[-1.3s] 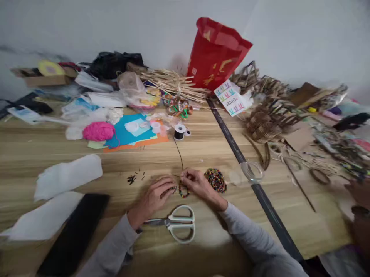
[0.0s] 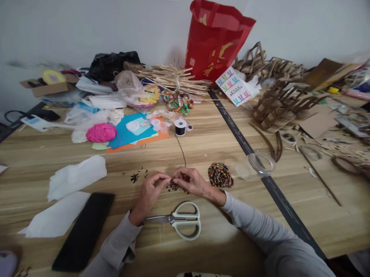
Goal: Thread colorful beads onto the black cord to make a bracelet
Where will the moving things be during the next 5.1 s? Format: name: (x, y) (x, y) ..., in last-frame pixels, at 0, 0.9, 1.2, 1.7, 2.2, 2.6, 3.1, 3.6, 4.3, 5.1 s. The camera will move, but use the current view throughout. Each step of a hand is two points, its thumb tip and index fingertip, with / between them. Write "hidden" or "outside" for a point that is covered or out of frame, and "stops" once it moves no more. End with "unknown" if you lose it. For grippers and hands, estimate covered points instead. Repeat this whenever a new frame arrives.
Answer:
left hand: (170, 180)/(170, 182) (173, 177)/(171, 183) (172, 179)/(171, 182) (171, 180)/(170, 183) (171, 181)/(170, 184) (175, 188)/(175, 190) (175, 189)/(175, 190) (175, 190)/(176, 191) (170, 182)/(170, 182) (172, 180)/(172, 178)
right hand: (174, 182)/(173, 181) (175, 179)/(175, 180) (174, 179)/(173, 180) (174, 182)/(173, 180) (174, 181)/(173, 182) (181, 170)/(181, 173) (185, 166)/(185, 167) (183, 168)/(183, 169) (178, 179)/(179, 182) (178, 179)/(178, 181)

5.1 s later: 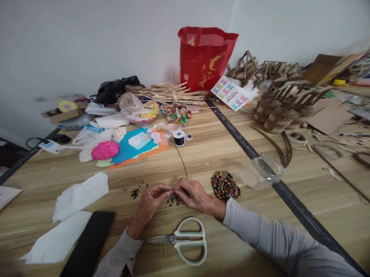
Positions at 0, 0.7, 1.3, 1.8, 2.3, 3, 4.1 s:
right hand: (177, 192)/(177, 195) (176, 196)/(176, 199) stops

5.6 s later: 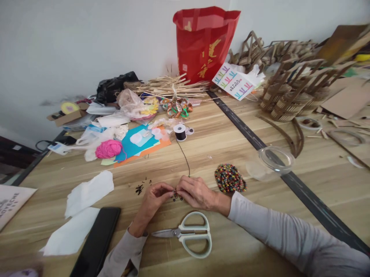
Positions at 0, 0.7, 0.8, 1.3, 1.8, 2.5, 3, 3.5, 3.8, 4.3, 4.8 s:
left hand: (176, 193)/(173, 192) (175, 194)/(174, 192) (175, 194)/(174, 192) (175, 194)/(175, 192) (176, 194)/(174, 192) (175, 195)/(175, 193) (175, 195)/(174, 193) (175, 195)/(173, 194) (176, 195)/(173, 196) (174, 194)/(172, 196) (170, 188)/(171, 191)
right hand: (179, 192)/(179, 194) (178, 192)/(179, 193) (178, 192)/(179, 193) (178, 192)/(179, 193) (178, 192)/(179, 193) (178, 193)/(178, 194) (177, 194)/(178, 195) (176, 197)/(177, 195) (176, 199)/(176, 195) (176, 202)/(179, 196) (177, 190)/(176, 193)

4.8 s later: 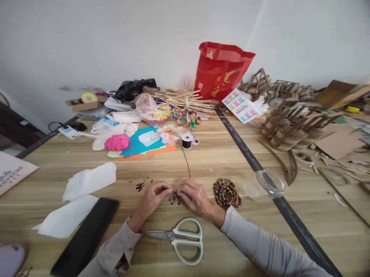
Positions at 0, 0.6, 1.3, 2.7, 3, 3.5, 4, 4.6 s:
left hand: (172, 190)/(171, 193) (168, 190)/(171, 191) (171, 193)/(173, 196) (172, 191)/(173, 193) (173, 193)/(173, 192) (173, 196)/(174, 195) stops

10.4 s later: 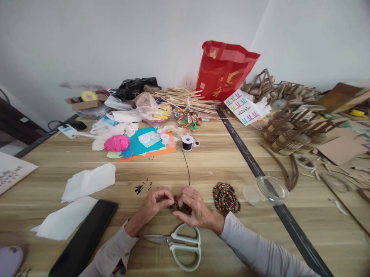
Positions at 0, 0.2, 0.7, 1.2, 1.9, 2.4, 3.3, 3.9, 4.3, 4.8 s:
left hand: (174, 202)/(172, 205) (174, 202)/(172, 205) (174, 199)/(171, 203) (173, 198)/(171, 202) (171, 194)/(173, 196) (178, 196)/(182, 196) (179, 196)/(179, 198) (172, 194)/(172, 195) (172, 198)/(173, 197) (173, 199)/(173, 198)
right hand: (175, 214)/(180, 210) (175, 207)/(176, 207) (177, 203)/(175, 204) (178, 201)/(176, 203) (181, 192)/(180, 195) (181, 191)/(181, 194) (182, 191)/(180, 193) (182, 194)/(180, 197) (179, 200)/(178, 202) (179, 200)/(177, 202)

